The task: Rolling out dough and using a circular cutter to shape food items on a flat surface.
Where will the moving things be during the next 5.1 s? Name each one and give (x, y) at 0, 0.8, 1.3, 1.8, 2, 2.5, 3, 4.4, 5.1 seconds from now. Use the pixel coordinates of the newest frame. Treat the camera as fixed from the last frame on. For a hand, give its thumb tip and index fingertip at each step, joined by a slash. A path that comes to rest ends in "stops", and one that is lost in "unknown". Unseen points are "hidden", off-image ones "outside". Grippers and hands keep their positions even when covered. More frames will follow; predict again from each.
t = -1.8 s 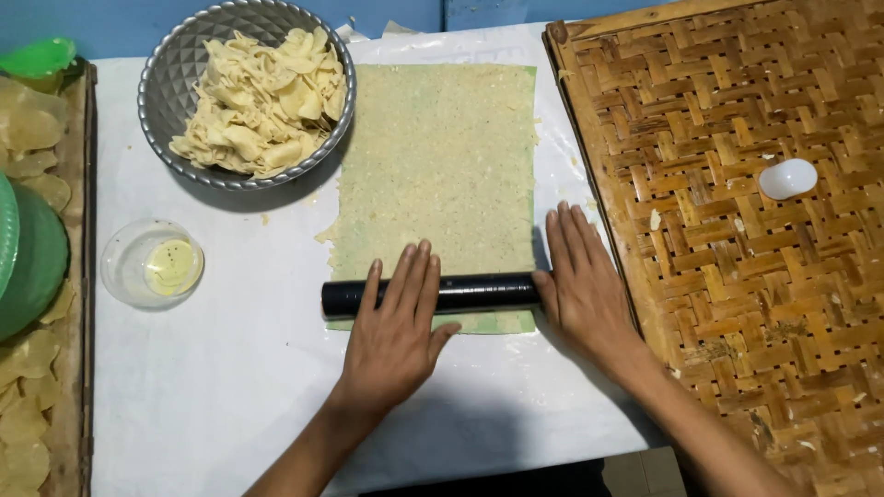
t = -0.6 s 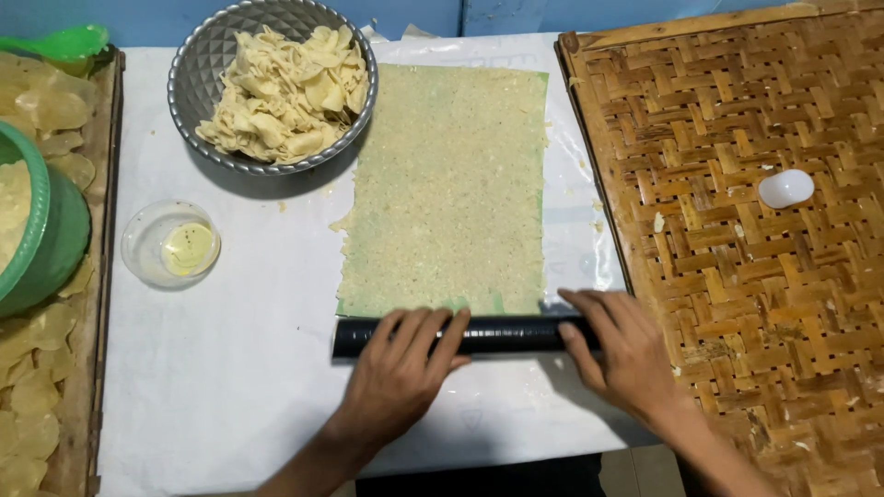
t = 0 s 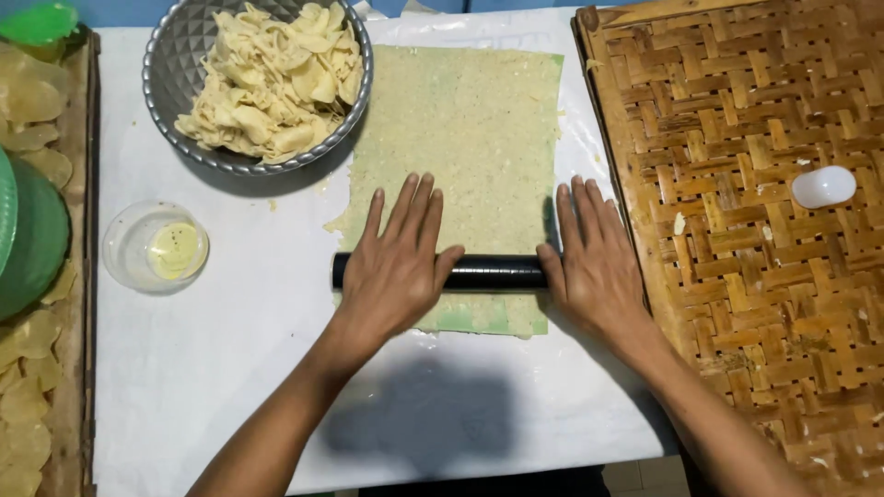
black rolling pin: (472, 272) (472, 372) (414, 405) (412, 409) (408, 405) (409, 395) (403, 394) (405, 387) (444, 310)
left hand: (463, 248)/(438, 199) (453, 391)/(439, 355) (380, 415)/(385, 389) (379, 418)/(383, 391) (376, 417)/(380, 389) (379, 412)/(374, 383) (371, 411)/(366, 379) (379, 404)/(372, 374) (424, 327)/(423, 291)
right hand: (543, 242)/(561, 189) (581, 349)/(592, 322) (546, 337)/(531, 336) (567, 355)/(561, 346) (561, 320)/(552, 306) (390, 119)/(384, 99) (349, 69)/(328, 70) (518, 321)/(505, 299) (518, 269)/(519, 257)

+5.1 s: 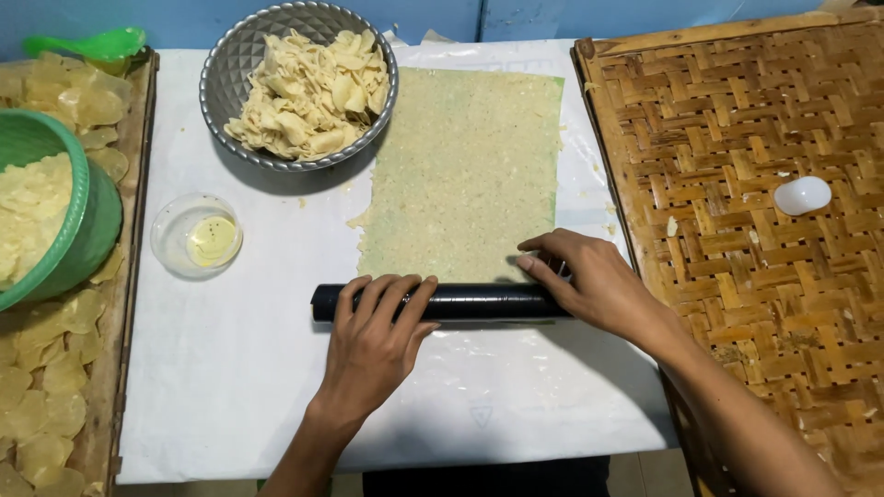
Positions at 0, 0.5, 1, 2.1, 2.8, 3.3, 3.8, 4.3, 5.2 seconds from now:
black rolling pin: (450, 301) (465, 296) (462, 301) (470, 377) (458, 380) (456, 380) (453, 377) (445, 376) (431, 374)
left hand: (432, 317)/(432, 282) (459, 304)/(437, 255) (466, 266)/(440, 215) (453, 396)/(462, 390) (440, 394)/(447, 391) (434, 394)/(443, 388) (429, 387)/(435, 381) (421, 387)/(427, 377) (408, 385)/(409, 370)
right hand: (519, 263)/(521, 255) (527, 252)/(527, 211) (531, 272)/(539, 220) (546, 357)/(551, 338) (561, 347)/(565, 332) (552, 325)/(527, 318) (515, 327)/(500, 307) (480, 308)/(467, 295) (361, 109)/(361, 98)

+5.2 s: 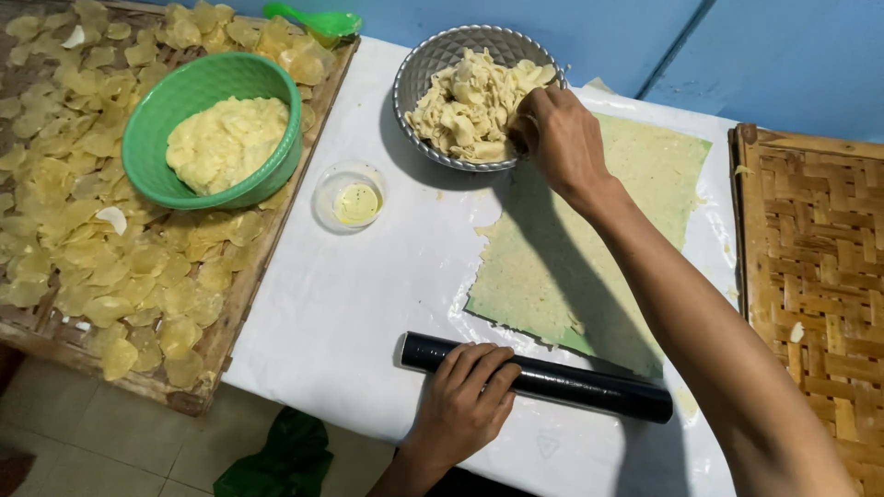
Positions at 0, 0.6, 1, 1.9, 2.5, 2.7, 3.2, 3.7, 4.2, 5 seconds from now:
black rolling pin: (536, 378) (537, 375) (533, 371) (553, 332) (562, 312) (562, 323) (564, 345) (563, 331) (564, 380) (575, 289)
small dough piece: hidden (550, 87) (568, 312) hidden hidden hidden hidden hidden hidden hidden
left hand: (509, 381)/(516, 368) (513, 380)/(518, 365) (515, 381)/(518, 364) (547, 345)/(560, 311) (572, 308)/(562, 261) (565, 337)/(558, 281) (552, 379)/(551, 329) (574, 352)/(557, 294) (538, 390)/(542, 358) (577, 256)/(559, 215)
right hand: (526, 122)/(532, 112) (566, 85)/(553, 78) (577, 306)/(572, 306) (610, 298)/(594, 281) (604, 280)/(624, 238) (598, 307)/(618, 257) (595, 355)/(622, 300) (607, 319)/(627, 268) (609, 411)/(624, 366) (624, 244)/(652, 206)

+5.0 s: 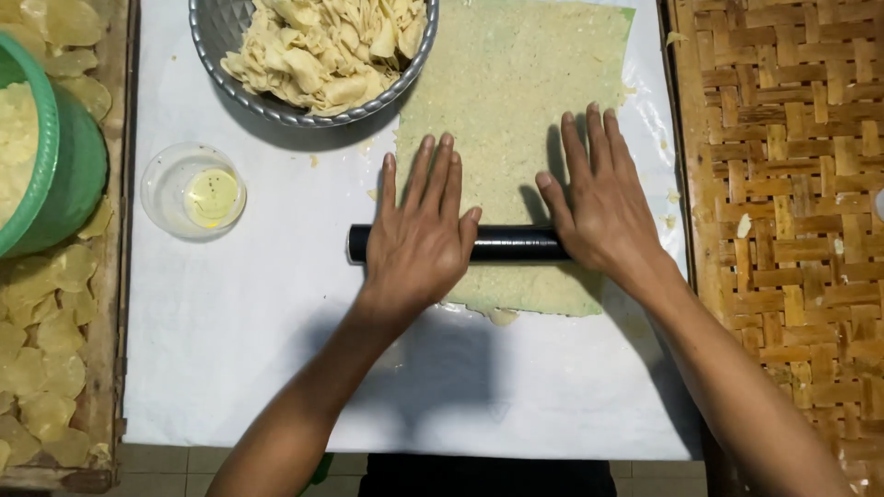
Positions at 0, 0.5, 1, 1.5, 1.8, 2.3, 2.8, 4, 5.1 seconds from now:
black rolling pin: (493, 243) (503, 313) (500, 375) (486, 373) (485, 373) (483, 366) (485, 360) (446, 319) (461, 305)
small dough scrap: (503, 316) (503, 316) (503, 316) (482, 323) (469, 327) (408, 278) (399, 270) hidden hidden
left hand: (484, 208)/(458, 157) (482, 366)/(469, 310) (464, 388)/(461, 371) (448, 391)/(445, 371) (446, 393)/(442, 371) (446, 384)/(437, 366) (448, 380)/(438, 360) (419, 347)/(409, 303) (454, 375)/(413, 312)
right hand: (537, 178)/(566, 119) (546, 344)/(569, 277) (547, 367)/(555, 335) (507, 323)/(483, 313) (484, 332)/(475, 319) (414, 288)/(413, 271) (398, 276)/(392, 266) (503, 301)/(492, 260) (484, 307)/(477, 247)

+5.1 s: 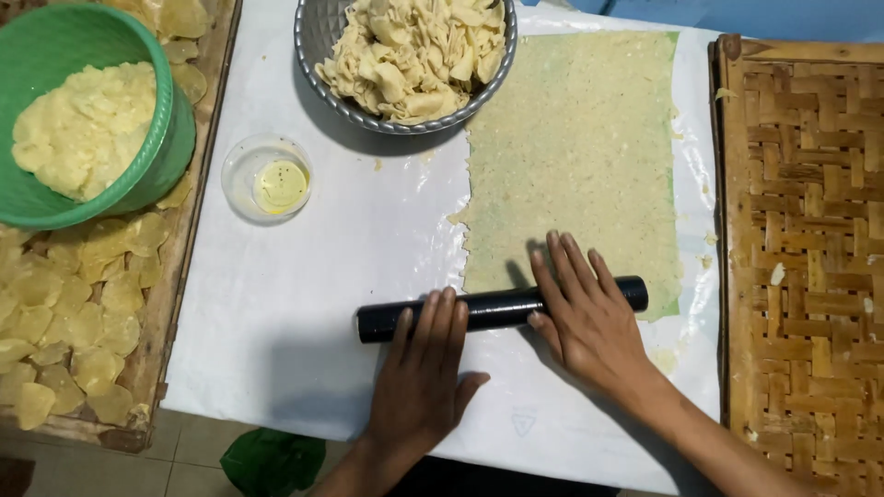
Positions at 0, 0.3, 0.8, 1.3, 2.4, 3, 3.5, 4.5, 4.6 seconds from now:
black rolling pin: (501, 309) (502, 301) (510, 242) (516, 316) (365, 214) (358, 213) stops
dough sheet on green mat: (570, 170) (570, 170) (570, 170) (570, 170) (570, 175) (578, 181) (579, 178) (588, 282) (587, 281)
left hand: (491, 374)/(463, 305) (459, 329)/(445, 288) (475, 220)/(449, 173) (466, 360)/(458, 323) (373, 272)/(345, 248) (473, 188)/(464, 182) (468, 179)/(476, 172) (479, 173)/(483, 136) (475, 172)/(484, 134)
right hand: (529, 312)/(533, 253) (536, 305)/(542, 242) (520, 166)/(549, 116) (572, 366)/(578, 289) (638, 310)/(635, 295) (638, 325)/(649, 283) (617, 34)/outside outside outside

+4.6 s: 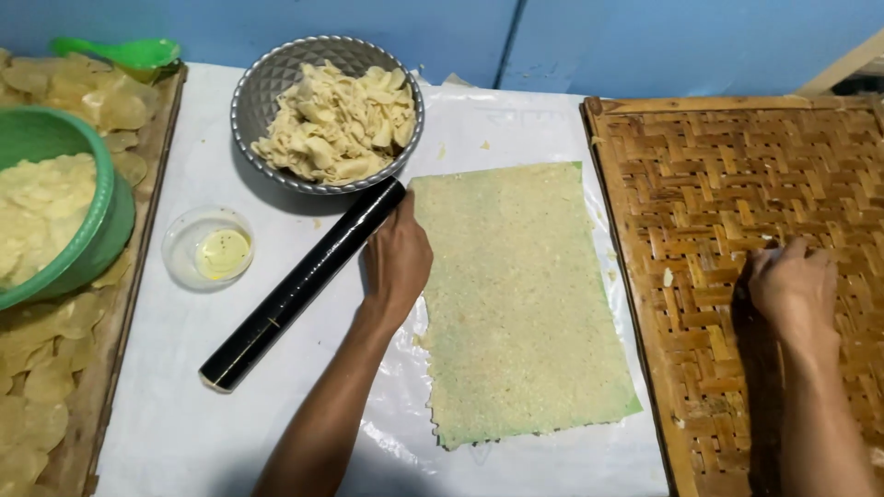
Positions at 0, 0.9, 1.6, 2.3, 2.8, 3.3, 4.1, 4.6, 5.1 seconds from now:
dough sheet on green mat: (518, 304) (529, 325) stops
small white cup cutter: (751, 253) (516, 238) (432, 226) (429, 222) (446, 213) (464, 218) (458, 216) (501, 215) (489, 209)
left hand: (406, 221)/(409, 188) (404, 223)/(421, 198) (402, 228)/(414, 206) (410, 233)/(418, 215) stops
right hand: (767, 247)/(794, 252) (506, 256)/(523, 221) (426, 240)/(449, 220) (426, 240)/(443, 220) (446, 228)/(457, 205) (460, 232)/(472, 210) (452, 227)/(471, 212) (495, 231)/(506, 203) (481, 220)/(500, 209)

